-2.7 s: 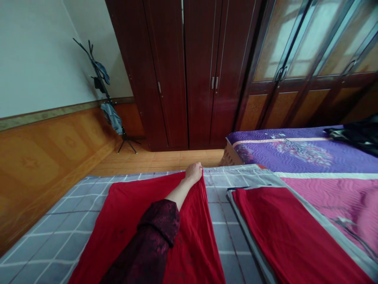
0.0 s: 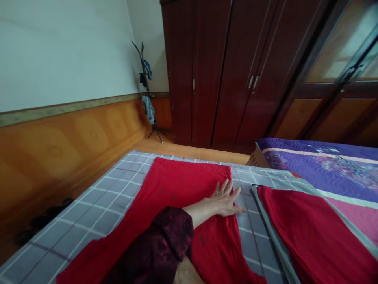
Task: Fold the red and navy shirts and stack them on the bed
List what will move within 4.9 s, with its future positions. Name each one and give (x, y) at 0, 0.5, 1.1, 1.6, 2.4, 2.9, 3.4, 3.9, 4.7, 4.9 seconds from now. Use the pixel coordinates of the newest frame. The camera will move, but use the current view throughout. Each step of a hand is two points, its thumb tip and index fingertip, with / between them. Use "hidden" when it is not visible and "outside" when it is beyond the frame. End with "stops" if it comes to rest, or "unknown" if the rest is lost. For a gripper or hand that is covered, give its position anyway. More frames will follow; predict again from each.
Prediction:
red T-shirt with cartoon eyes: (192, 230) (180, 219) (169, 222) (171, 222) (171, 238) (172, 232) (172, 225) (165, 229) (170, 221) (171, 221)
left hand: (248, 210)/(240, 187) (125, 215)/(126, 200) (68, 258)/(69, 267) outside outside outside outside outside outside outside
right hand: outside/(149, 270) outside/(145, 277) outside outside outside outside outside (211, 260)/(209, 258) (236, 246)/(237, 247) (239, 238)/(241, 240)

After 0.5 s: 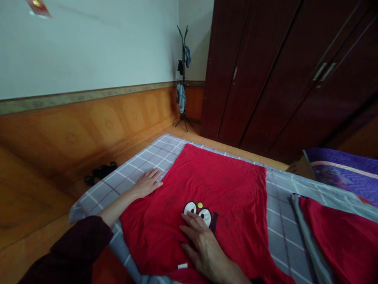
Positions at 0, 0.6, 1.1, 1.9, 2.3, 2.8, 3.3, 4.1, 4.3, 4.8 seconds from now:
red T-shirt with cartoon eyes: (208, 201) (201, 199) (202, 199) (202, 211) (202, 207) (202, 202) (199, 202) (199, 199) stops
left hand: (162, 183)/(162, 173) (128, 198)/(127, 204) (152, 276)/(157, 272) (146, 283)/outside outside outside outside outside outside outside
right hand: (186, 246)/(178, 231) (180, 257)/(172, 247) outside outside outside outside (241, 240)/(237, 239) (264, 242)/(265, 244) (270, 237)/(270, 240) (273, 223)/(274, 227)

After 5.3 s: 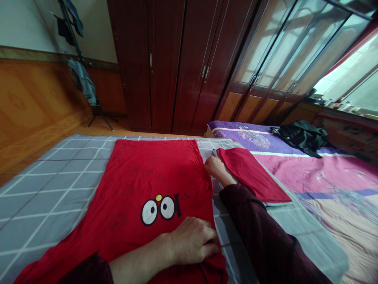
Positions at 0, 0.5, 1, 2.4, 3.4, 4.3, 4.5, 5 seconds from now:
red T-shirt with cartoon eyes: (157, 189) (156, 190) (157, 189) (160, 191) (160, 189) (161, 186) (160, 183) (164, 182)
left hand: (216, 252)/(208, 249) (215, 250)/(209, 251) (216, 252)/(210, 251) (200, 250)/(204, 256) outside/(213, 277) unknown
right hand: (207, 165)/(206, 165) (201, 165)/(203, 160) (207, 163)/(209, 159) (210, 194)/(211, 196) (199, 193)/(203, 173) (189, 246)/(180, 215) (185, 262)/(173, 226) (163, 281)/(140, 256)

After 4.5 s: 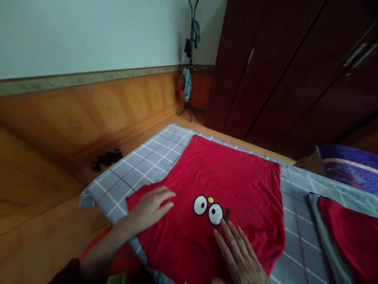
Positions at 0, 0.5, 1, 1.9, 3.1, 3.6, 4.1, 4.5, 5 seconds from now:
left hand: (172, 206)/(176, 202) (141, 195)/(136, 198) (181, 197)/(180, 181) (174, 182)/(172, 183) (178, 190)/(174, 189) (150, 232)/(156, 234) (173, 184)/(181, 184) (174, 190)/(174, 192) (177, 184)/(181, 182)
right hand: (215, 277)/(217, 237) (193, 266)/(185, 231) (195, 264)/(186, 233) (175, 258)/(166, 245) (188, 229)/(178, 227) (189, 229)/(180, 222) (186, 234)/(178, 231) (183, 233)/(177, 229) (183, 232)/(177, 228)

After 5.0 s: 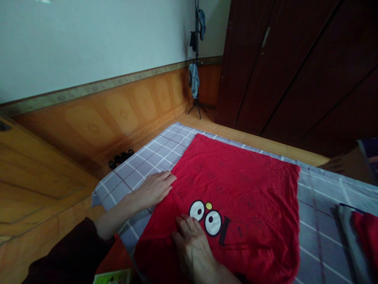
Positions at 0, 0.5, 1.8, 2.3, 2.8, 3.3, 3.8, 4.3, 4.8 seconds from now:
red T-shirt with cartoon eyes: (219, 199) (217, 199) (221, 201) (220, 202) (220, 194) (214, 195) (214, 188) stops
left hand: (171, 188)/(176, 186) (179, 211)/(183, 191) (214, 152)/(208, 142) (216, 150)/(211, 140) (213, 147)/(209, 139) (213, 147)/(215, 142) (214, 147)/(218, 144) (216, 149)/(217, 143) (213, 147)/(214, 141)
right hand: (176, 239)/(171, 234) (172, 242)/(173, 243) unknown

